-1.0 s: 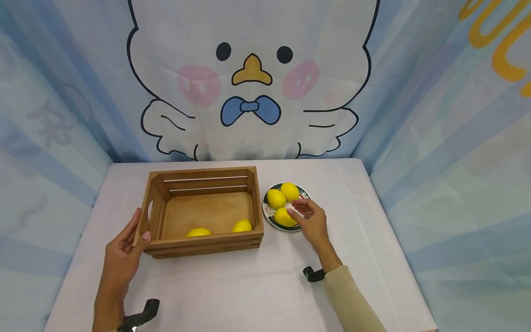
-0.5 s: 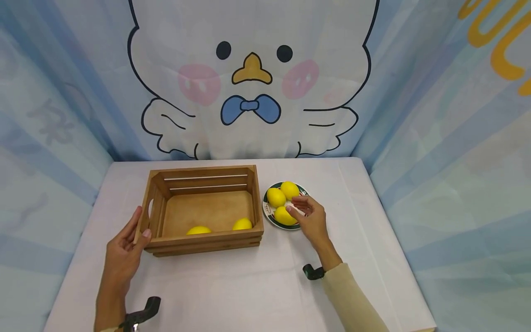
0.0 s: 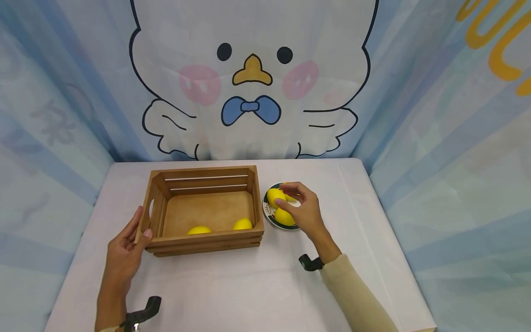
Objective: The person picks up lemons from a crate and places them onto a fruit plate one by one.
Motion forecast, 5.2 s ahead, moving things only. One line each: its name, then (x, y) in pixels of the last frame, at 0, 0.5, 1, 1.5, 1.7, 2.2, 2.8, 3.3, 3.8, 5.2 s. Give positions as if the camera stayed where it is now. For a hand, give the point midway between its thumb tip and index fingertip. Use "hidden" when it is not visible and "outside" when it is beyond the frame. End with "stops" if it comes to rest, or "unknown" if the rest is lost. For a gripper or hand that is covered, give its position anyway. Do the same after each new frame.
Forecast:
yellow lemon: (243, 225) (243, 225) (243, 225) (243, 225) (243, 225) (243, 225) (243, 225) (243, 225) (243, 225) (229, 223)
right hand: (280, 193) (263, 191) (250, 199) (240, 207) (237, 211) (234, 215) (231, 221) (234, 221) (238, 225) (233, 228)

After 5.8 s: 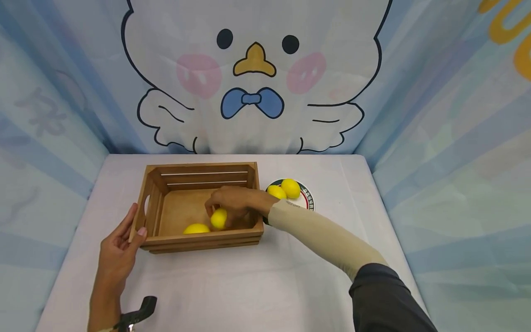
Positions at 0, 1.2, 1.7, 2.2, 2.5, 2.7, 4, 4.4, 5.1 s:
yellow lemon: (219, 219) (216, 209) (218, 208) (219, 208) (222, 207) (224, 205) (237, 200) (238, 200) (247, 193)
right hand: (221, 221) (217, 212) (218, 210) (218, 210) (221, 209) (223, 208) (235, 201) (237, 201) (247, 191)

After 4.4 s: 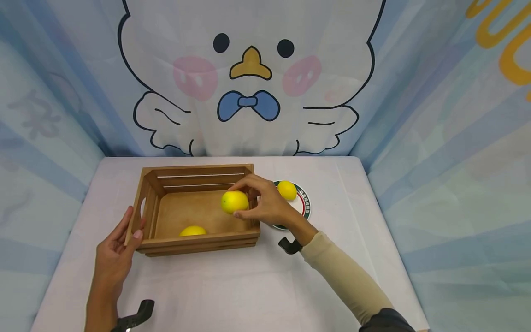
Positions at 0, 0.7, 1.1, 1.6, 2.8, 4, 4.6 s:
yellow lemon: (235, 202) (244, 195) (249, 192) (255, 193) (263, 191) (272, 200) (272, 211)
right hand: (233, 202) (243, 193) (250, 189) (255, 190) (264, 187) (274, 197) (275, 205)

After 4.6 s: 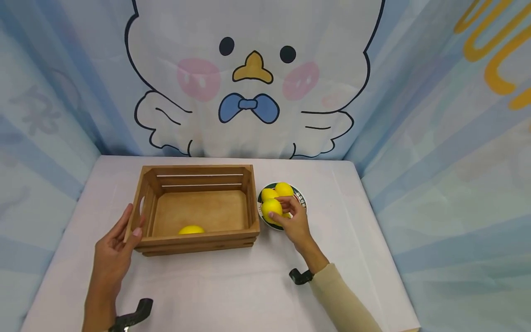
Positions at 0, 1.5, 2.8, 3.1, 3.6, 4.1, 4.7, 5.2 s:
yellow lemon: (271, 210) (300, 208) (298, 211) stops
right hand: (274, 205) (300, 204) (296, 206) (301, 203) (294, 191) (283, 184) (270, 182) (257, 185)

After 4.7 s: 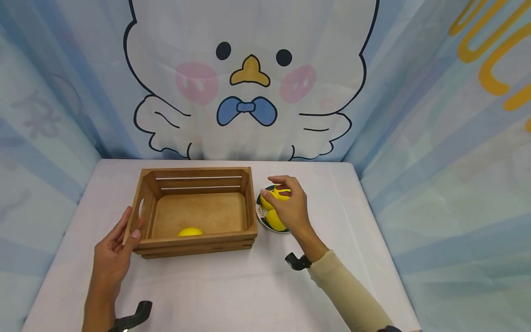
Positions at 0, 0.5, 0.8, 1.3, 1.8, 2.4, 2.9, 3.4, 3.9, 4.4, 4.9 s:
right hand: (267, 184) (254, 186) (248, 190) (233, 194) (224, 199) (222, 202) (210, 206) (203, 207) (199, 208) stops

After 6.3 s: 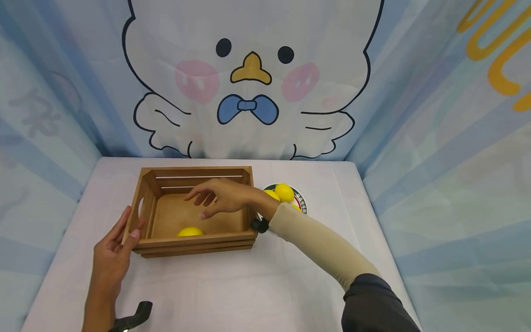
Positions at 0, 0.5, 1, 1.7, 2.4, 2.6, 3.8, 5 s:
right hand: (195, 209) (193, 214) (191, 219) (193, 218) (195, 216) (195, 217) (188, 223) (188, 238)

